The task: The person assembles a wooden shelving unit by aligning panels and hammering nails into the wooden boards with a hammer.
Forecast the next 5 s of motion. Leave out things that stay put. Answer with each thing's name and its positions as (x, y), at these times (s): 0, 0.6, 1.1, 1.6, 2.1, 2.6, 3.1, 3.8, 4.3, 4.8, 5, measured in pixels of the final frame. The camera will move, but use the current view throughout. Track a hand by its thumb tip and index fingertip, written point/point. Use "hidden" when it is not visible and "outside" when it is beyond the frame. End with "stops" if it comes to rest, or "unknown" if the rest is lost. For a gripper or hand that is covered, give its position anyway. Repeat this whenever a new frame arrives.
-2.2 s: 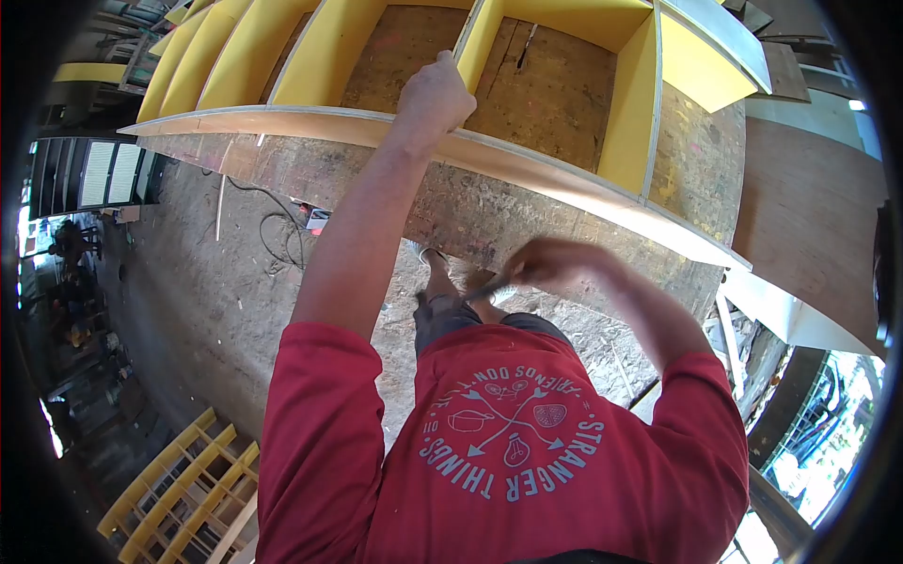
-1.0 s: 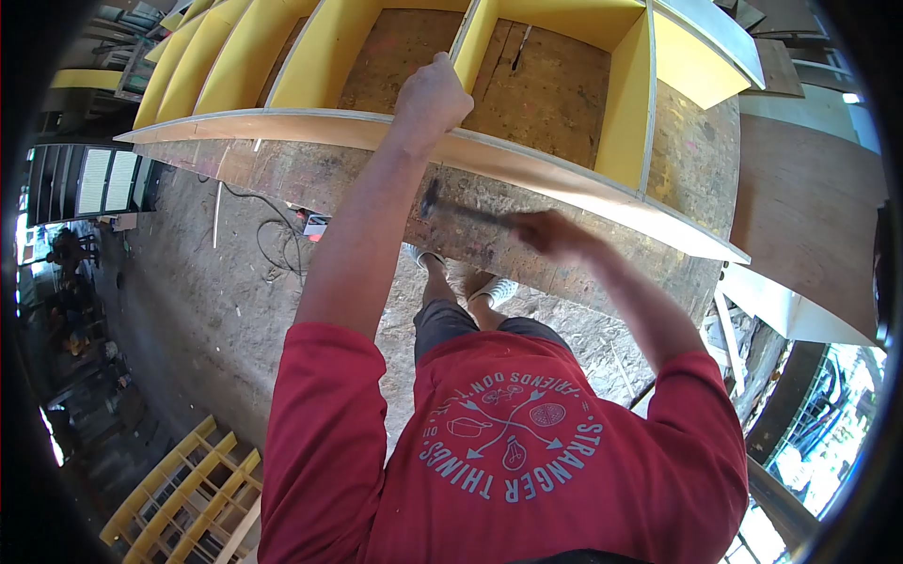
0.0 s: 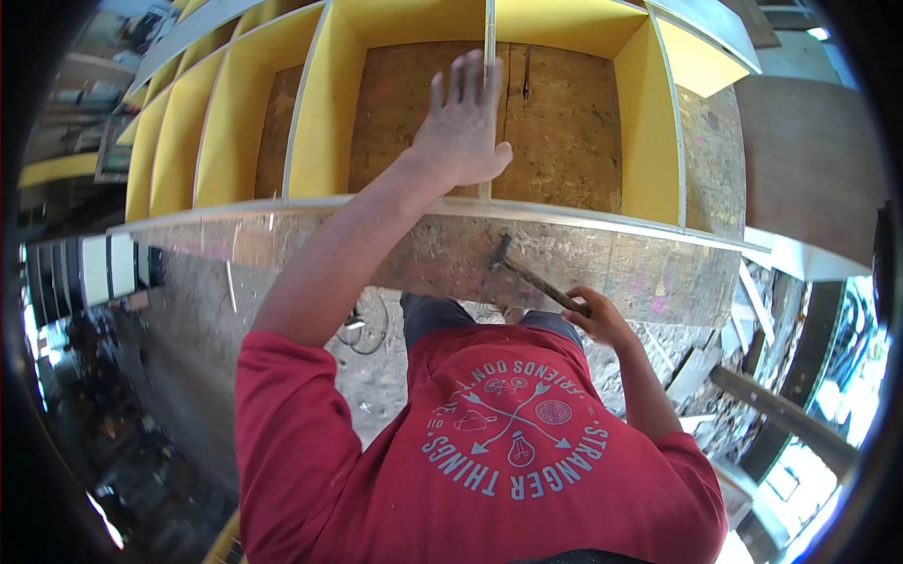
ball-peen hammer: (536, 281) (478, 298) (448, 271) (440, 296) (434, 326) (436, 238) (466, 281) (604, 148) (525, 49) (493, 47) (438, 114)
left hand: (500, 123)/(487, 60) (488, 131)/(493, 135) (491, 145)/(495, 138) (482, 158)/(493, 138) (481, 157)/(492, 138) (482, 159)/(491, 138) (484, 155)/(507, 138) (385, 236)/(403, 195) (388, 210)/(387, 209) (392, 216)/(389, 201) (303, 216)/(297, 207)
right hand: (564, 315)/(569, 302) (452, 305)/(430, 312) (424, 275)/(404, 267) (419, 288)/(402, 272) (434, 312)/(429, 294) (410, 249)/(400, 236) (424, 265)/(414, 261) (551, 186)/(573, 203) (516, 110)/(533, 105) (493, 106)/(511, 116) (440, 196)/(471, 202)

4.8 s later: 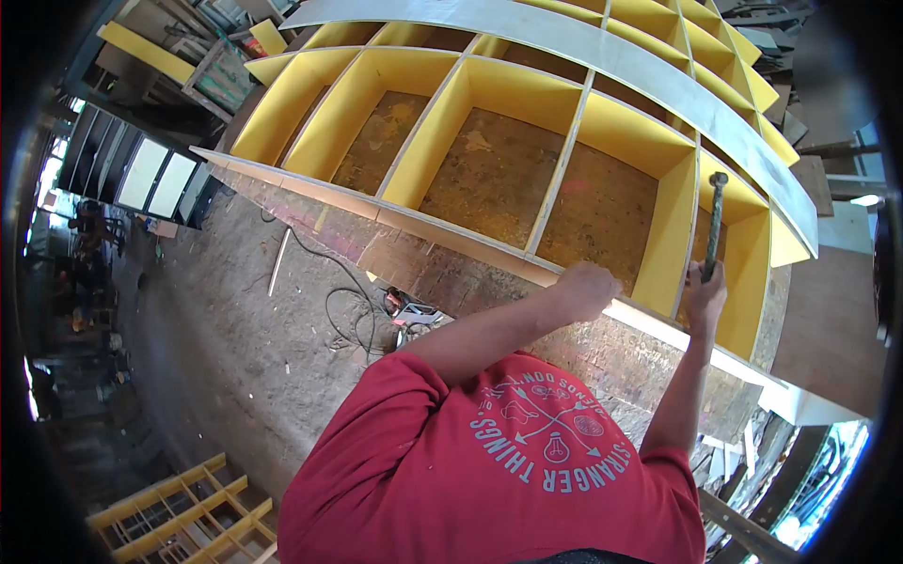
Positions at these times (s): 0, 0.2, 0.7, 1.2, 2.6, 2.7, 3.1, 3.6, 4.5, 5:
ball-peen hammer: (714, 226) (694, 266) (541, 328) (518, 313) (518, 313) (518, 313) (518, 313) (518, 313) (518, 313) hidden
small wooden shim: hidden hidden hidden hidden (378, 142) (379, 142) (450, 180) (497, 260) (447, 199) (444, 190)
left hand: (603, 309)/(602, 296) (590, 293)/(589, 283) (423, 251)/(413, 240) (428, 246)/(421, 243) (366, 149)/(358, 149) (367, 150)/(359, 150) (426, 175)/(425, 165) (467, 252)/(468, 238) (400, 184)/(390, 189) (401, 183)/(385, 189)
right hand: (698, 263)/(702, 273) (676, 318)/(684, 326) (564, 345)/(571, 333) (539, 274)/(549, 267) (538, 273)/(546, 263) (534, 285)/(540, 276) (532, 338)/(540, 325) (488, 254)/(497, 230) (456, 187)/(457, 182) (450, 170)/(449, 166)

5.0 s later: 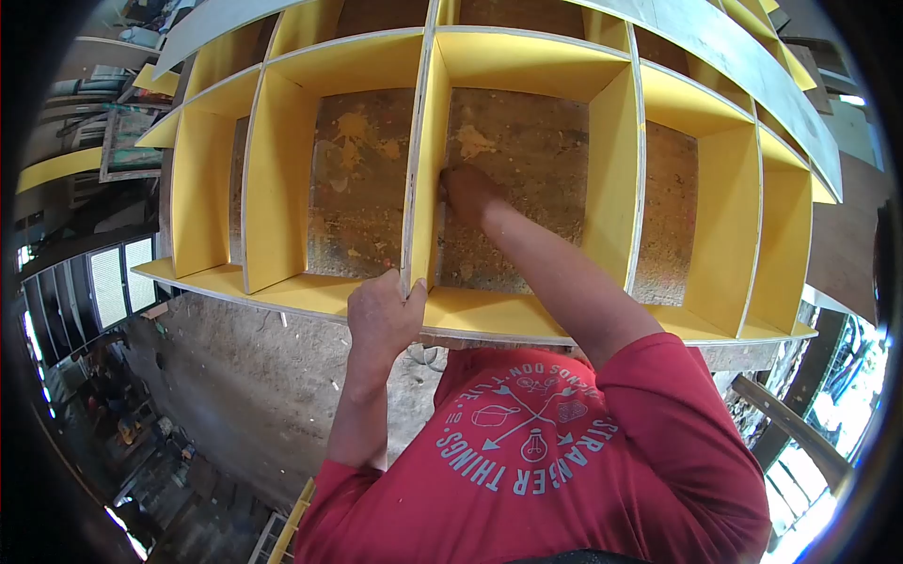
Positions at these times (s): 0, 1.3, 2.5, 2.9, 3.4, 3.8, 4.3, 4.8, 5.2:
ball-peen hammer: hidden (588, 347) (435, 329) (439, 338) (450, 363) (455, 379) (437, 359) (437, 349) (468, 360)
small wooden shim: (443, 199) hidden hidden (448, 177) stops
left hand: (419, 284)/(400, 294) (376, 269)/(379, 271) (413, 280)/(395, 289) (409, 283)/(394, 293) (400, 289)/(392, 290) (399, 292)/(387, 290) (392, 290)/(392, 284) (390, 296)/(391, 290) (373, 284)/(384, 250)
right hand: (454, 197)/(449, 187) (600, 370)/(602, 349) (482, 379)/(458, 351) (476, 398)/(458, 371) (437, 415)/(451, 391) (427, 425)/(446, 410) (423, 411)/(440, 391) (424, 404)/(440, 381) (448, 417)/(467, 396)

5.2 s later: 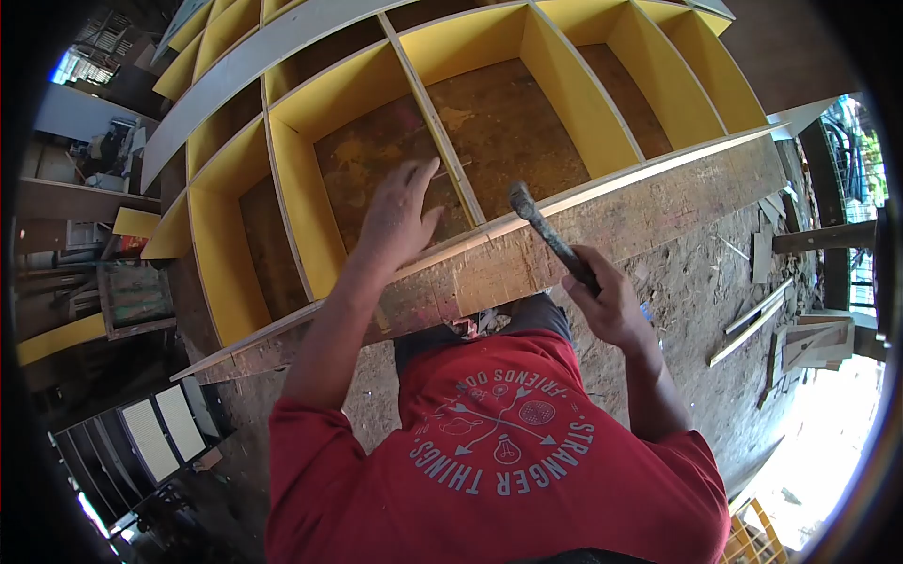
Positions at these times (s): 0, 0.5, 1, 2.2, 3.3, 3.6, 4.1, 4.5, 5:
ball-peen hammer: (550, 237) (474, 274) (425, 212) (424, 210) (515, 282) (499, 277) (490, 268) (489, 276) (484, 320)
left hand: (435, 209)/(435, 166) (442, 145)/(456, 145) (447, 146)/(451, 146) (450, 142)/(456, 142) (447, 143)/(471, 148) (449, 144)/(472, 148) (461, 160)/(480, 150) (504, 171)/(497, 166) (499, 176)/(493, 160)
right hand: (567, 281)/(571, 252) (501, 328)/(514, 290) (444, 226)/(452, 220) (445, 224)/(450, 228) (486, 321)/(506, 319) (480, 324)/(502, 326) (473, 321)/(489, 334) (474, 326)/(491, 338) (440, 327)/(420, 310)

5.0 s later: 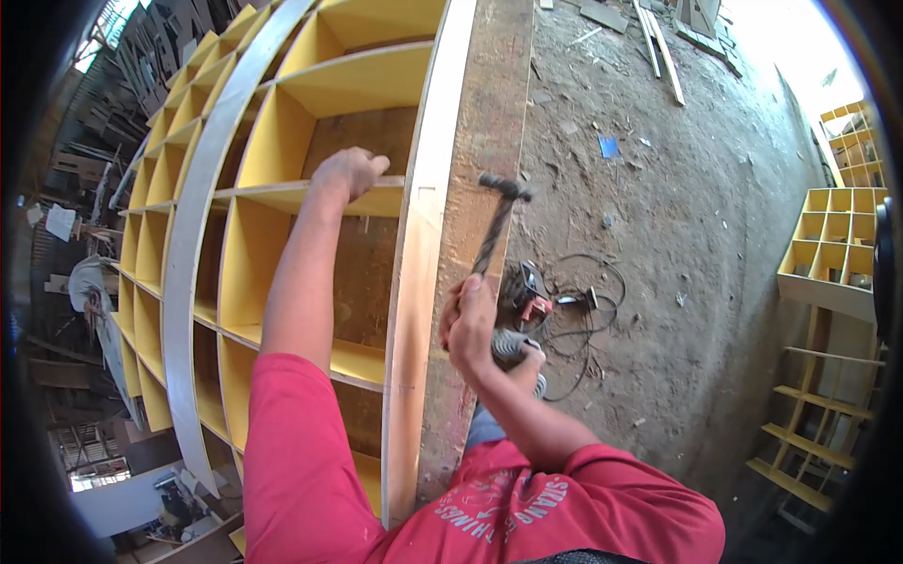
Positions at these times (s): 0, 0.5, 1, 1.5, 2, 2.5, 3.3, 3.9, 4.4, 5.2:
ball-peen hammer: (492, 233) (467, 235) (559, 252) (451, 236) (553, 247) (452, 231) (506, 196) hidden hidden (519, 221)
left hand: (381, 165)/(370, 168) (367, 166)/(363, 174) (377, 166)/(365, 168) (373, 157)/(366, 162) (374, 158)/(367, 168) (373, 151)/(366, 164) (370, 156)/(367, 155) (364, 180)/(374, 166) (367, 196)/(360, 196) (378, 202)/(371, 191)
right hand: (476, 278)/(452, 293) (457, 283)/(439, 299) (527, 280)/(495, 279) (447, 285)/(427, 300) (514, 271)/(480, 274) (449, 278)/(441, 294) (514, 223)/(514, 246) (511, 234)/(508, 238) (502, 232)/(507, 237) (519, 255)/(512, 271)

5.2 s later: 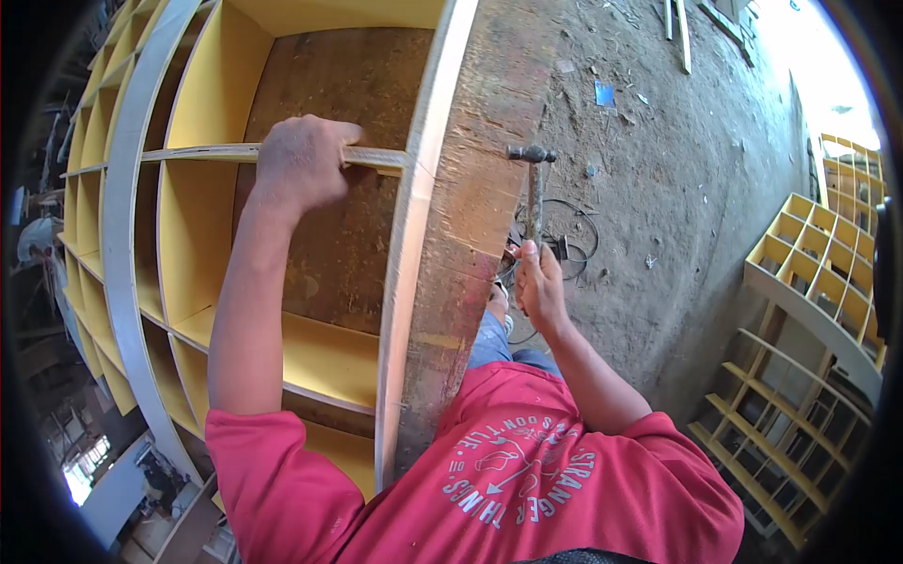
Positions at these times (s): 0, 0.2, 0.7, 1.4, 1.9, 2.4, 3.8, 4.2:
ball-peen hammer: (535, 200) (526, 236) (528, 240) (526, 250) (460, 244) (518, 238) (557, 242) (471, 236)
right hand: (531, 244)/(518, 259) (519, 280)/(504, 292) (499, 280)/(482, 291) (494, 283)/(475, 277) (434, 279)/(426, 292) (494, 277)/(475, 280) (518, 270)/(498, 271) (456, 270)/(446, 274)

